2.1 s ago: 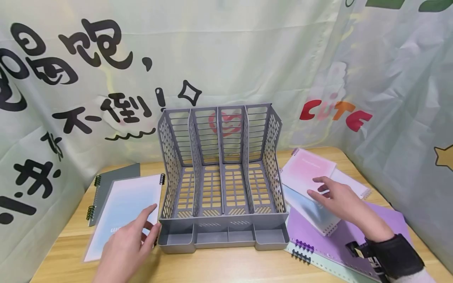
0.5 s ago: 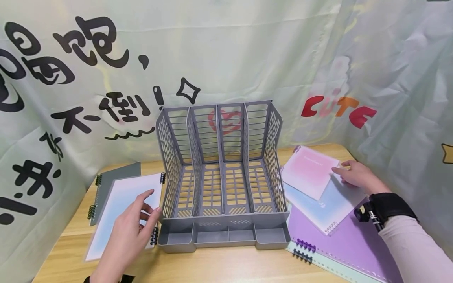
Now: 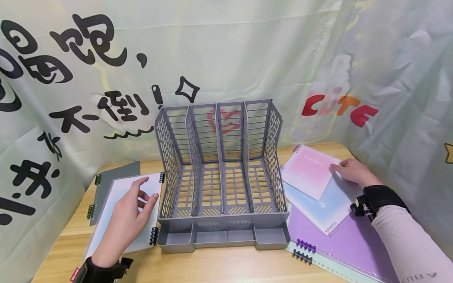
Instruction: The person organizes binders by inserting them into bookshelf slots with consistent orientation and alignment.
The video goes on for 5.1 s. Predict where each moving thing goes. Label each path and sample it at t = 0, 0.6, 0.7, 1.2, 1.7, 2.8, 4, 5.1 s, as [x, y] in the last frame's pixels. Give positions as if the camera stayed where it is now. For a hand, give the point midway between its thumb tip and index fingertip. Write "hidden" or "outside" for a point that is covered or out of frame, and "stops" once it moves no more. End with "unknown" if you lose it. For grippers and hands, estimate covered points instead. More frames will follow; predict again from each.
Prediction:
pink spiral notebook: [310, 171] [310, 171] [310, 171] [310, 171] [308, 171] [306, 171] [307, 164] [311, 160]
left hand: [156, 187] [160, 167] [161, 165] [171, 166] [176, 174] [172, 173] stops
right hand: [344, 166] [343, 167] [343, 167] [343, 165] [338, 165] [330, 163] [325, 155] [329, 150]

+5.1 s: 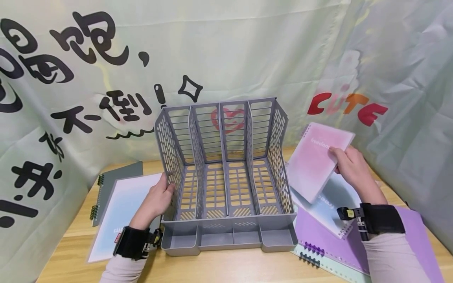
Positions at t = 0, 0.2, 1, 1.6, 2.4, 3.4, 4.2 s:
pink spiral notebook: [318, 160] [321, 158] [329, 151] [343, 145] [352, 145] [325, 154] [304, 157]
right hand: [336, 150] [339, 150] [348, 146] [365, 142] [373, 144] [344, 150] [317, 155]

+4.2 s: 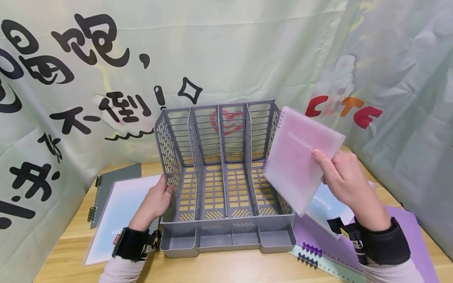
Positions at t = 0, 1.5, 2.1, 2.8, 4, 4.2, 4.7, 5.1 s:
pink spiral notebook: [302, 158] [282, 157] [278, 157] [276, 154] stops
right hand: [315, 156] [295, 156] [293, 158] [290, 158] [289, 162] [291, 163] stops

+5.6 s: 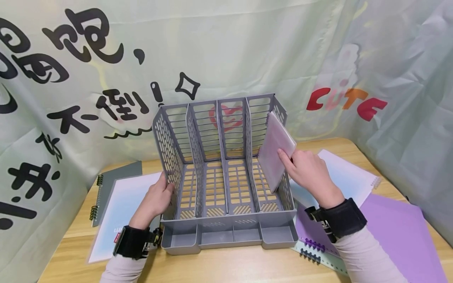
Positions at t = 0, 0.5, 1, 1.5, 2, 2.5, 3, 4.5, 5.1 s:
left hand: [173, 174] [173, 174] [173, 174] [173, 174] [174, 174] [174, 174] [174, 175] [173, 177] [167, 183]
right hand: [291, 162] [291, 163] [291, 164] [291, 165] [292, 166] [292, 166] [288, 172] [280, 186] [261, 189]

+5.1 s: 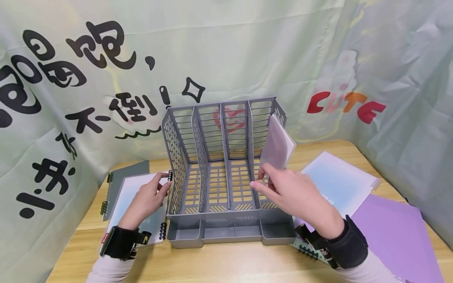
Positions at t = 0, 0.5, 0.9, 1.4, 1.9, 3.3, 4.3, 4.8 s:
left hand: [173, 180] [161, 184] [153, 187] [142, 188] [128, 187] [102, 187] [103, 181] [106, 179]
right hand: [260, 185] [243, 196] [228, 207] [205, 223] [186, 240] [140, 260] [130, 253] [135, 242]

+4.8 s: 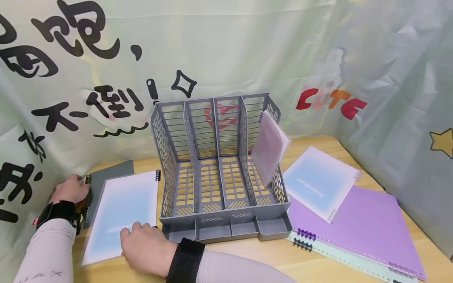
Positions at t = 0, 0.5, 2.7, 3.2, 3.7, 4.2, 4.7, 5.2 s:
dark gray ring notebook: [103, 182] [104, 181] hidden [80, 188] [77, 185] [71, 183] [68, 182] [64, 179]
light blue notebook with black rings: [125, 212] [124, 213] [128, 215] [131, 215] [135, 214] stops

